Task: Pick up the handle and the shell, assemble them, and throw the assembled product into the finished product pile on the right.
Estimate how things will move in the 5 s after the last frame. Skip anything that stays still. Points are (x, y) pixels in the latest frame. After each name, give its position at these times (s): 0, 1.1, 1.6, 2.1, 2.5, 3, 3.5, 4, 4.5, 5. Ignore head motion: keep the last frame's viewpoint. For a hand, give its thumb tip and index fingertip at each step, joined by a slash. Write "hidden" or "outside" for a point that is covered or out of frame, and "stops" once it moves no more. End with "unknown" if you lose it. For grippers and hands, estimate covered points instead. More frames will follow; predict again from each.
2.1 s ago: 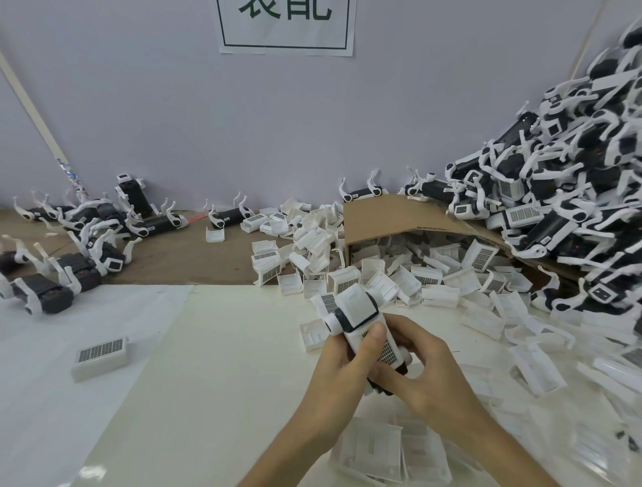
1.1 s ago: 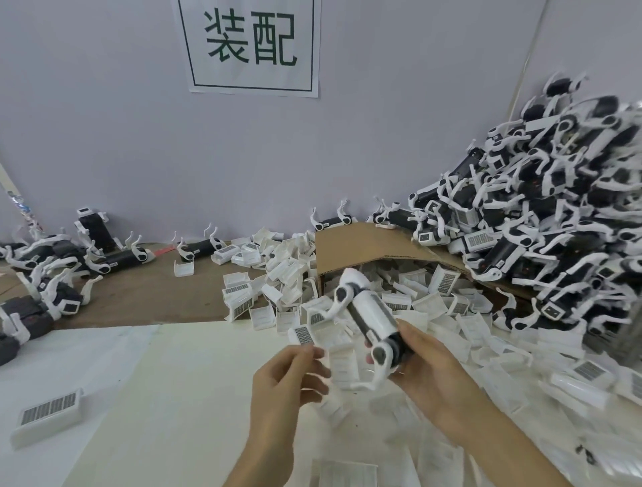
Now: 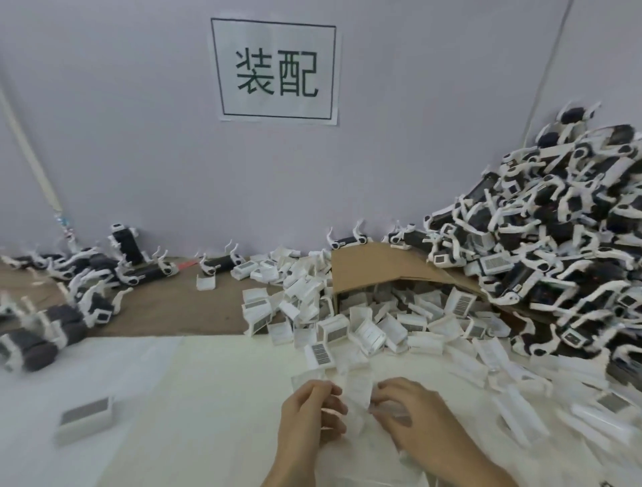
black handle with white legs: (147, 273) (147, 273) (205, 285) (263, 297) (310, 307) (311, 292) (330, 371) (365, 417) (344, 396) (345, 402)
white shell with grid label: hidden hidden hidden hidden hidden hidden (420, 411) (396, 391) (359, 383) (351, 383)

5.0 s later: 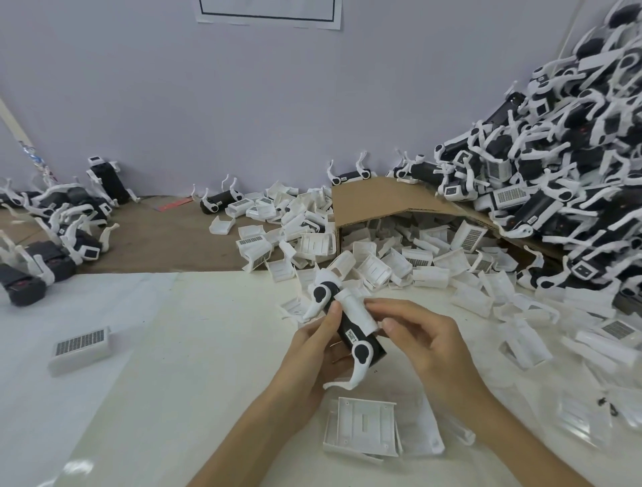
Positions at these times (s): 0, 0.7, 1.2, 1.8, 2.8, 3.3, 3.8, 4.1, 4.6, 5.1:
black handle with white legs: (350, 330) (352, 330) (348, 324) (354, 318) (373, 328) (381, 326) (372, 320) (371, 327) (360, 332) outside
white shell with grid label: (356, 312) (356, 312) (350, 309) (357, 315) (382, 348) (389, 341) (378, 333) (372, 344) (363, 326) outside
left hand: (344, 302)/(367, 317) (343, 310)/(366, 319) (331, 304)/(365, 312) (344, 300)/(371, 308) (377, 321)/(388, 316) (397, 360)/(389, 321) (394, 353)/(383, 324) (373, 362)/(375, 334) (287, 290)/(303, 288) (308, 310)/(327, 310)
right hand: (381, 322)/(367, 305) (375, 330)/(360, 314) (382, 320)/(365, 310) (377, 330)/(367, 303) (386, 327)/(368, 306) (391, 310)/(374, 313) (382, 319)/(385, 292) (388, 322)/(381, 284) (394, 317)/(381, 298) outside/(581, 19)

